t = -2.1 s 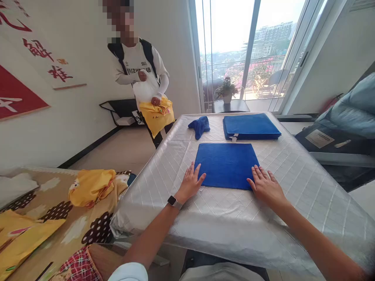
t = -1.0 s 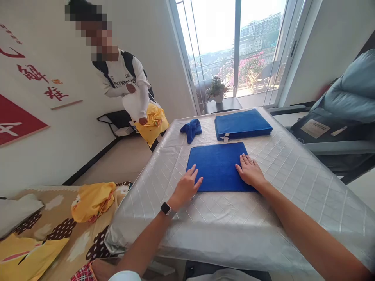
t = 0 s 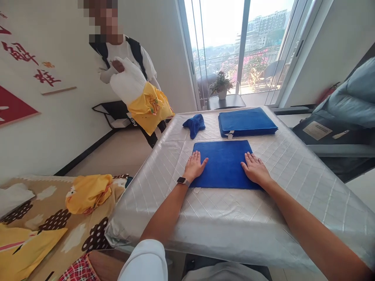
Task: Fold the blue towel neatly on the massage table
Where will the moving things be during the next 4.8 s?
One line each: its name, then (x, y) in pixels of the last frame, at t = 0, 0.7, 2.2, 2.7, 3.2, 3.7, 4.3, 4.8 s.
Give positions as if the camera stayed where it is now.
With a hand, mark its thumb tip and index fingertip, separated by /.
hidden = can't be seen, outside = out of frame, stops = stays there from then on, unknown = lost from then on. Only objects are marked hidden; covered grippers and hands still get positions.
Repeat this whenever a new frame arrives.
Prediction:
left hand: (207, 159)/(199, 153) (207, 159)/(200, 152) (236, 148)/(232, 143) (209, 147)/(202, 142) (209, 147)/(202, 142) (209, 147)/(202, 142) (210, 146)/(201, 142) (260, 153)/(256, 148)
right hand: (242, 163)/(245, 155) (238, 147)/(241, 141) (239, 148)/(241, 142) (239, 147)/(242, 141) (239, 147)/(242, 141) (239, 151)/(243, 145) unknown

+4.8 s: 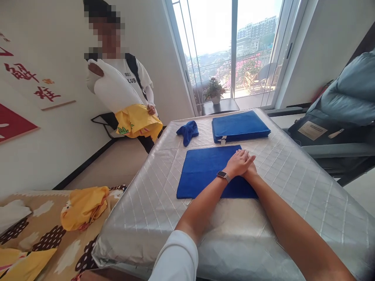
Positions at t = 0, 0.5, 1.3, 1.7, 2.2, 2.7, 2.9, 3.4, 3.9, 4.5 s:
left hand: (252, 158)/(249, 152) (211, 160)/(205, 154) (199, 161)/(192, 156) (199, 161)/(192, 156) (198, 162)/(191, 156) (234, 187)/(231, 172) (211, 181)/(208, 169) (192, 181)/(186, 171) (182, 180)/(184, 173) (189, 181)/(189, 173)
right hand: (235, 164)/(234, 152) (232, 158)/(237, 151) (233, 158)/(237, 150) (235, 170)/(239, 161) (234, 170)/(239, 161) (235, 170)/(239, 161) (234, 170)/(238, 160) (235, 169)/(239, 160) (237, 171)/(239, 161) (241, 195)/(243, 181)

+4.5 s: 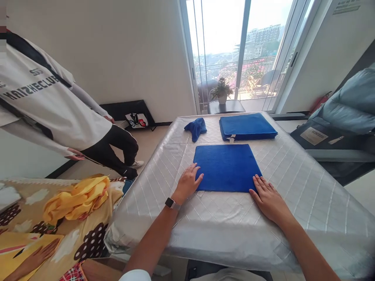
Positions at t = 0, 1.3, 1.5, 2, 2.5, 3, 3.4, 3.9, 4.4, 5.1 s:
left hand: (202, 174)/(201, 167) (212, 194)/(206, 179) (210, 198)/(204, 182) (203, 192)/(202, 187) (199, 188)/(199, 188) (250, 175)/(247, 172) (243, 170)/(237, 160) (211, 164)/(203, 157) stops
right hand: (251, 190)/(252, 177) (253, 190)/(252, 178) (253, 190)/(252, 177) (252, 179)/(252, 167) (245, 167)/(247, 159) (246, 167)/(248, 159) (246, 167)/(247, 159) (246, 167)/(247, 159) (243, 160)/(244, 152) (242, 158)/(245, 151)

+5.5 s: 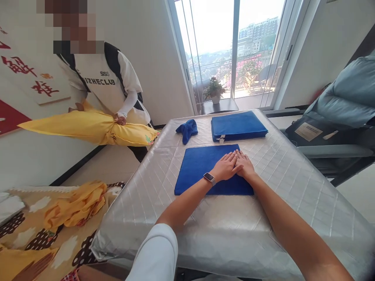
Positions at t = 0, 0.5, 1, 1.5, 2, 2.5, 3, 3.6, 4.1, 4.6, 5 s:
left hand: (242, 167)/(238, 156) (214, 159)/(207, 153) unknown
right hand: (234, 162)/(234, 153) (231, 159)/(235, 152) (232, 159)/(235, 152) (231, 150)/(234, 145) (230, 151)/(233, 145) (231, 152)/(233, 145) (231, 151)/(233, 145) (231, 151)/(234, 144) (228, 154)/(232, 148) stops

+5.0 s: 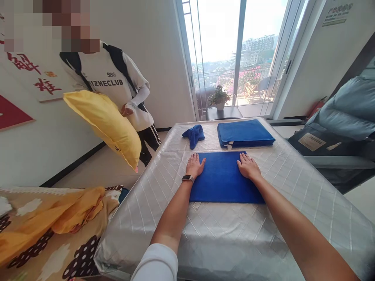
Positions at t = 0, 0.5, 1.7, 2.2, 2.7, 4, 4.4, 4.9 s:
left hand: (204, 158)/(197, 154) (204, 158)/(197, 154) (240, 157)/(237, 152) (201, 161)/(193, 156) (201, 160)/(194, 156) (235, 172)/(228, 163) (204, 177)/(197, 168) (204, 176)/(196, 167)
right hand: (237, 160)/(240, 154) (237, 158)/(240, 152) (239, 159)/(239, 152) (239, 158)/(240, 152) (241, 158)/(243, 151) (240, 170)/(241, 162) (240, 170)/(243, 162) (242, 188)/(244, 176)

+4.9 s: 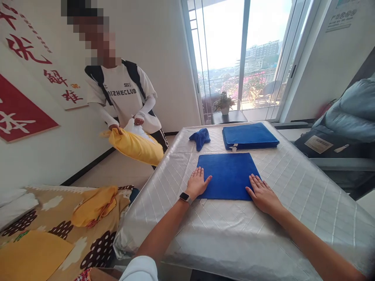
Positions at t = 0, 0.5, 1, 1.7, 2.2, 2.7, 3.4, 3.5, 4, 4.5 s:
left hand: (211, 176)/(203, 168) (257, 189)/(251, 175) (211, 193)/(206, 180) (211, 194)/(203, 182) (255, 173)/(250, 165) (213, 180)/(208, 170) (208, 177)/(200, 170) (207, 176)/(199, 169) (205, 176)/(198, 169) (256, 175)/(250, 165)
right hand: (248, 189)/(249, 177) (251, 191)/(247, 179) (248, 191)/(248, 178) (245, 176)/(247, 167) (249, 179)/(246, 169) (245, 176)/(248, 168) (247, 174)/(248, 166) (248, 170)/(249, 162) (245, 171)/(247, 163) (248, 173)/(245, 164)

